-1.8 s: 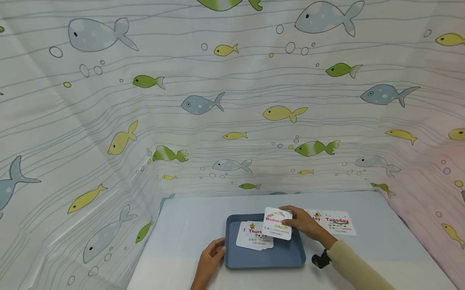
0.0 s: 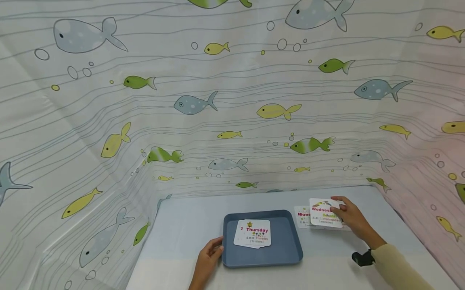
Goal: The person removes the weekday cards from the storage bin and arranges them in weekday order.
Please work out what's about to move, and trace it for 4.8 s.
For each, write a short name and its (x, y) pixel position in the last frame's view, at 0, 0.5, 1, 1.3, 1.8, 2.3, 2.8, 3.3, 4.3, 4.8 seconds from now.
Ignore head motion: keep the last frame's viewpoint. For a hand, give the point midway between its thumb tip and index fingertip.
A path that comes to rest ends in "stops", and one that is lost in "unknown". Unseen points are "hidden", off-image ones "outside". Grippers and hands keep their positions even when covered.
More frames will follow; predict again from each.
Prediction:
Wednesday card: (325, 213) (344, 212) (358, 216) (362, 218) (362, 219) (362, 219) (362, 219) (357, 219) (363, 220) (363, 220)
right hand: (328, 203) (350, 202) (363, 204) (366, 206) (363, 212) (359, 217) (359, 219) (356, 209) (319, 209) (298, 211)

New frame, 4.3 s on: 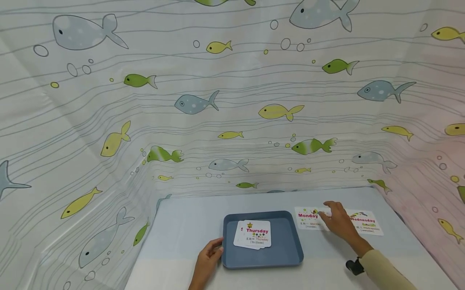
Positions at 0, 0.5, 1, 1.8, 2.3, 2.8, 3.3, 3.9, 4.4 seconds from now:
right hand: (320, 210) (299, 213) (287, 216) (272, 220) (264, 220) (260, 222) (258, 229) stops

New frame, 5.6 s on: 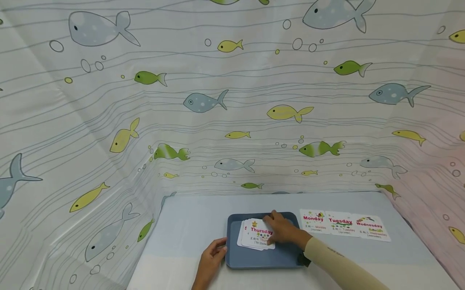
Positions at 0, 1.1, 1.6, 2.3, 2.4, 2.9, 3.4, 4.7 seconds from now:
Thursday card: (262, 233) (262, 231) (261, 232) (260, 233) (260, 233) (261, 231) (265, 229) (286, 227)
right hand: (261, 233) (261, 227) (261, 226) (260, 226) (260, 226) (261, 223) (265, 221) (289, 219)

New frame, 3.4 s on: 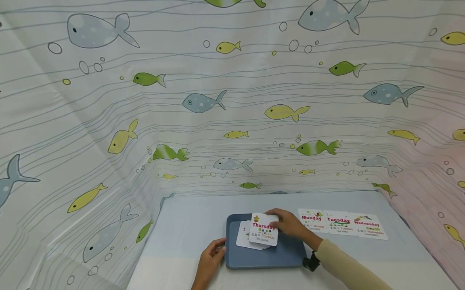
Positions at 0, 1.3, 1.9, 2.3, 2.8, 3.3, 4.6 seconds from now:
Thursday card: (264, 229) (285, 227) (303, 229) (313, 231) (327, 239) (327, 251) (322, 251)
right hand: (264, 221) (287, 218) (306, 221) (316, 224) (328, 230) (325, 242) (320, 246)

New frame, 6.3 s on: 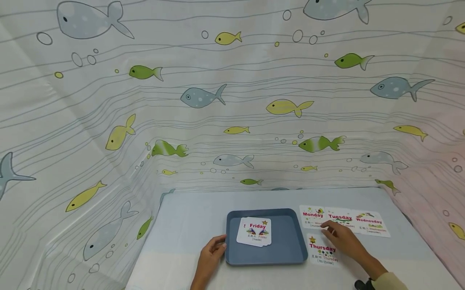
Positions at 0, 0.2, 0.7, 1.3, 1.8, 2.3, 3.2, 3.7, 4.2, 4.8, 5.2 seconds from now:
right hand: (318, 232) (313, 228) (299, 224) (290, 222) (282, 221) (275, 221) (261, 223) (258, 227) (257, 228) (257, 234) (256, 234)

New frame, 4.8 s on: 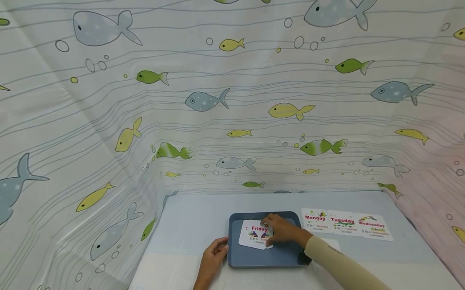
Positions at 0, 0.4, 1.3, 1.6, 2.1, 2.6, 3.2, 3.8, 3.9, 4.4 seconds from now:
Friday card: (259, 234) (259, 231) (260, 231) (260, 230) (259, 229) (258, 229) (258, 229) (264, 229) (265, 230) (273, 230)
right hand: (259, 236) (258, 236) (259, 233) (259, 231) (257, 225) (257, 224) (257, 223) (264, 222) (264, 222) (272, 222)

